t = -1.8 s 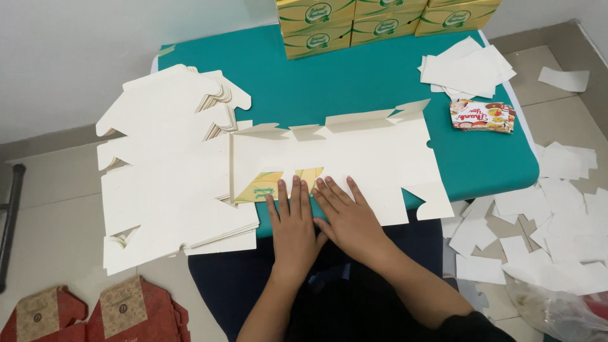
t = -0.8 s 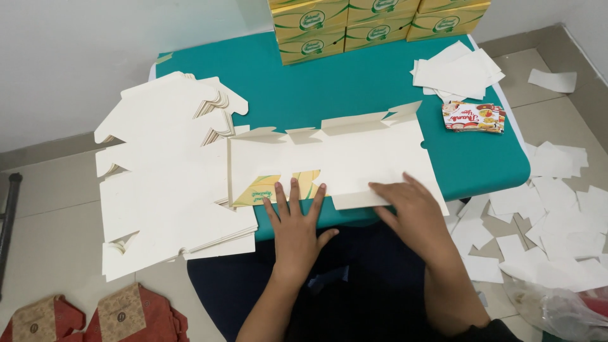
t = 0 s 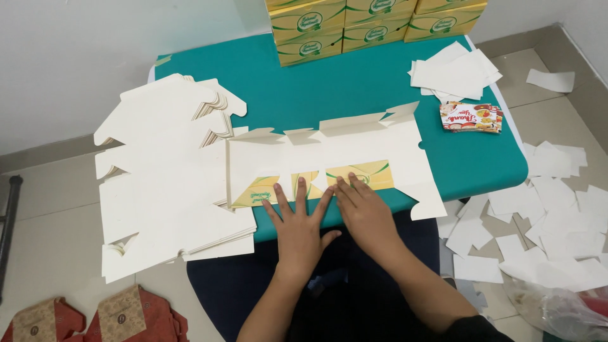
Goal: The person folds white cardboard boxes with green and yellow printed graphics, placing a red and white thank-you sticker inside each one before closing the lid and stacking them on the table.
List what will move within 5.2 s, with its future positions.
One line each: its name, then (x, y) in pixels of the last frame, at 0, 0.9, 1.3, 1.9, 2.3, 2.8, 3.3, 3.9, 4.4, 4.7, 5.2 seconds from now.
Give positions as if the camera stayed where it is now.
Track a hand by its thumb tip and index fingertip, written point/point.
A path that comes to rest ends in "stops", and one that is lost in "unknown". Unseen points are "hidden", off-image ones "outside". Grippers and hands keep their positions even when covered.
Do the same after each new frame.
green and yellow printed snack box: (331, 161) (328, 158) (330, 156) (326, 158) (325, 157) (327, 155) (323, 156) (318, 156) (315, 155) stops
left hand: (338, 234)/(332, 186) (340, 231)/(333, 183) (362, 234)/(347, 186) (393, 225)/(383, 178) (392, 224)/(386, 176) (374, 185)/(364, 150) (362, 181)/(367, 174) (362, 181)/(367, 175) (316, 200)/(318, 190) (298, 197)/(292, 186) (325, 185)/(327, 183)
right hand: (340, 202)/(333, 188) (378, 198)/(394, 186) (374, 197)/(394, 184) (433, 226)/(421, 190) (413, 177)/(434, 151) (427, 179)/(430, 162) (390, 175)/(393, 160) (375, 178)/(371, 169) (365, 181)/(361, 166) stops

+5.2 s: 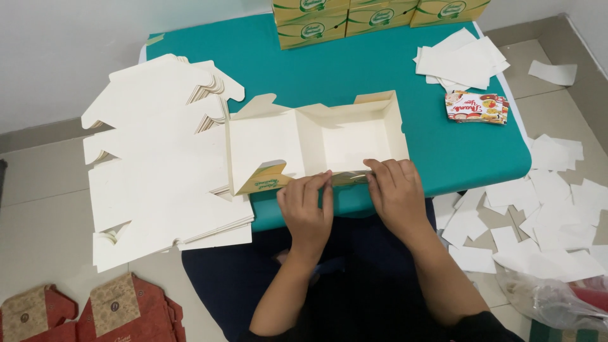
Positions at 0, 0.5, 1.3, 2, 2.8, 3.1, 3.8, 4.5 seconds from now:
green and yellow printed snack box: (318, 143) (320, 143) (320, 141) (339, 120) (333, 120) (339, 113) (364, 109) (366, 107)
left hand: (328, 178)/(330, 176) (341, 175)/(349, 169) (356, 174)/(363, 172) (347, 170)/(338, 154) (335, 195)/(325, 164) (317, 182)/(318, 168) (324, 166)/(322, 156) (328, 167)/(329, 161)
right hand: (367, 172)/(366, 161) (368, 172)/(366, 160) (366, 174)/(365, 164) (415, 143)/(425, 120) (356, 151)/(351, 118) (361, 153)/(353, 148) (371, 155)/(372, 154) (365, 155)/(356, 148)

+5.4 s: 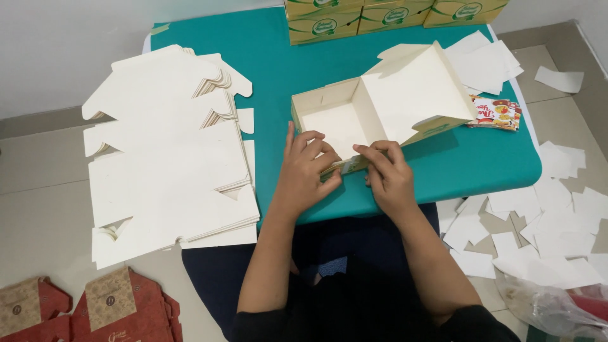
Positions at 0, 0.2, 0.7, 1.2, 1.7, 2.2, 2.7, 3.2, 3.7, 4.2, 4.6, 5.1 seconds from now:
green and yellow printed snack box: (378, 107) (377, 108) (375, 106) (374, 107) (377, 108) (377, 106) (376, 104) (342, 95) (343, 94) (345, 97) (345, 97) (340, 103)
red and white thank-you sticker: (494, 113) (494, 113) (494, 113) (494, 113) (494, 113) (494, 113) (494, 113) (494, 113) (494, 113) (484, 107) (483, 107) (366, 122)
left hand: (337, 168)/(339, 164) (338, 169)/(338, 164) (324, 154)/(317, 161) (323, 151)/(318, 156) (327, 151)/(319, 157) (338, 161)/(336, 159) (344, 168)/(335, 161) (302, 146)/(289, 127) (355, 181)/(350, 156) (351, 177)/(345, 154) (326, 158)/(311, 130) (318, 145)/(312, 124)
right hand: (373, 156)/(354, 145) (364, 159)/(347, 150) (366, 160)/(349, 149) (366, 161)/(350, 150) (367, 161)/(351, 148) (365, 163)/(349, 150) (361, 166)/(345, 150) (370, 161)/(368, 153) (402, 148)/(388, 139) (469, 124)/(466, 108) (467, 123)/(468, 114) (380, 124)/(368, 109)

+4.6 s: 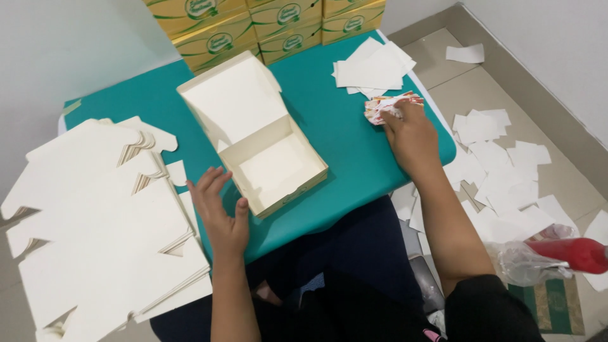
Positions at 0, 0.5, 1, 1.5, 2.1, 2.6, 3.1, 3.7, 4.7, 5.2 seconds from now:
green and yellow printed snack box: (255, 135) (252, 141) (248, 140) (251, 138) (253, 139) (252, 137) (247, 138) (254, 140) (243, 111) (244, 114)
red and white thank-you sticker: (391, 107) (258, 167) (269, 189) (194, 131) stops
white paper napkin: hidden hidden hidden hidden (381, 65) (365, 50) (262, 160) (232, 126) stops
white paper napkin: hidden hidden hidden (387, 24) (400, 65) (450, 84) stops
left hand: (249, 198)/(233, 172) (239, 187)/(232, 167) (236, 187)/(227, 168) (240, 188)/(226, 170) (239, 186)/(230, 171) (239, 187)/(227, 170) (236, 184)/(226, 168) (210, 170)/(207, 152) (201, 114)/(185, 96) (198, 121)/(186, 99)
right hand: (385, 123)/(384, 115) (293, 151)/(278, 141) (280, 164)/(269, 154) (369, 66)/(376, 41) (369, 87)/(369, 67) (385, 61)/(378, 52) (274, 158)/(268, 149) (293, 73)/(295, 84) (295, 103)/(277, 63) (293, 109)/(273, 68)

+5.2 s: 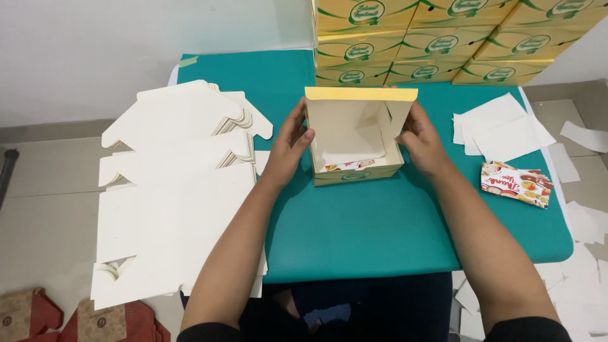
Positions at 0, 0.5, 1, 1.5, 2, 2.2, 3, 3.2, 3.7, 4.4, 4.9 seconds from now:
green and yellow printed snack box: (357, 136) (359, 135) (359, 136) (359, 140) (357, 132) (357, 132) (356, 127) (355, 126) (351, 126) (319, 140) (263, 68)
left hand: (314, 129)/(305, 99) (315, 131)/(306, 100) (314, 132)/(306, 101) (318, 134)/(305, 101) (309, 136)/(315, 102) (330, 153)/(322, 117) (339, 162)/(324, 126) (326, 145)/(306, 98) (332, 150)/(303, 103) (312, 174)/(292, 123) (250, 99)/(235, 67)
right hand: (401, 143)/(400, 96) (404, 142)/(403, 97) (405, 144)/(404, 99) (400, 145)/(395, 94) (397, 140)/(388, 98) (393, 154)/(389, 100) (376, 151)/(375, 110) (394, 130)/(394, 90) (381, 141)/(387, 93) (361, 162)/(354, 123) (298, 90)/(297, 64)

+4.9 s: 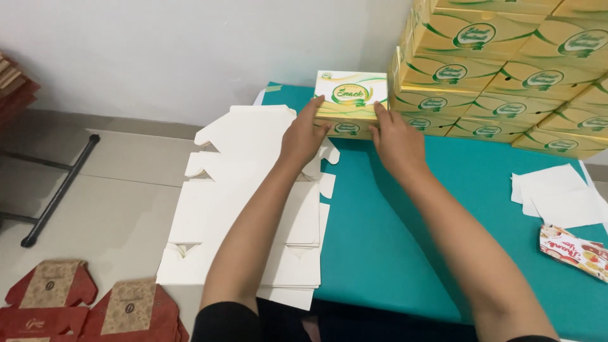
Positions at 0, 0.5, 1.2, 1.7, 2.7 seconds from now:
green and yellow printed snack box: (351, 103) (358, 94) (351, 96) (334, 119) (334, 119)
flat white cardboard box blank: (239, 190) (239, 190) (239, 190) (257, 173) (255, 177)
left hand: (329, 126)/(322, 97) (330, 119)/(332, 90) (333, 109)/(306, 73) (218, 271)/(214, 229) (209, 266)/(214, 241)
right hand: (374, 126)/(378, 104) (384, 126)/(387, 100) (358, 124)/(371, 90) (271, 263)/(259, 230) (257, 260)/(254, 240)

